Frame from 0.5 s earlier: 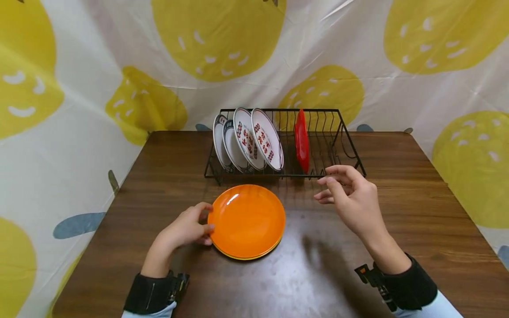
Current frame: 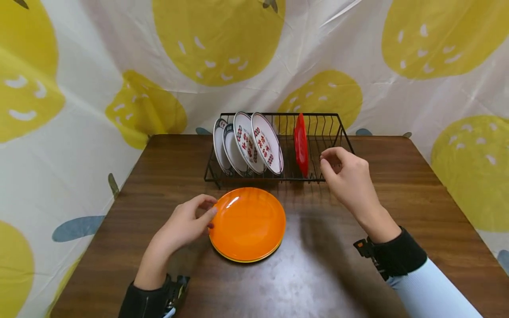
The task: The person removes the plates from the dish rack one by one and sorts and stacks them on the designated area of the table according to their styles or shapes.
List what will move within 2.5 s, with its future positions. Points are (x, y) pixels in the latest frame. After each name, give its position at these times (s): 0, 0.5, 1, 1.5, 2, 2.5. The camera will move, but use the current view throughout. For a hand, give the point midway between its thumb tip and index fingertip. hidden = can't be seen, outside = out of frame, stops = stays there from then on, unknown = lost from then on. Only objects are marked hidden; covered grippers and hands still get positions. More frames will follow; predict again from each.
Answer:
red plate: (301, 145) (301, 146) (301, 144) (309, 135) (314, 112) (291, 134)
left hand: (217, 203) (223, 187) (226, 185) (231, 180) (242, 172) (240, 140)
right hand: (313, 159) (296, 150) (295, 149) (307, 141) (315, 144) (306, 168)

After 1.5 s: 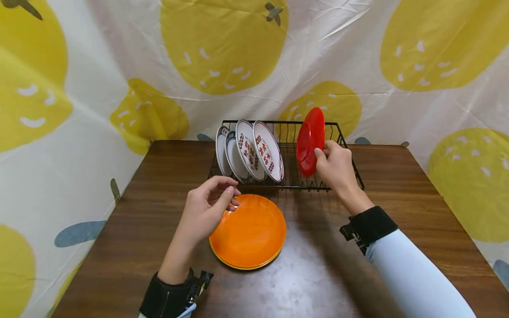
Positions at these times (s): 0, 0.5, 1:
red plate: (310, 143) (316, 122) (294, 144)
left hand: (234, 186) (244, 179) (244, 148)
right hand: (307, 149) (316, 152) (308, 176)

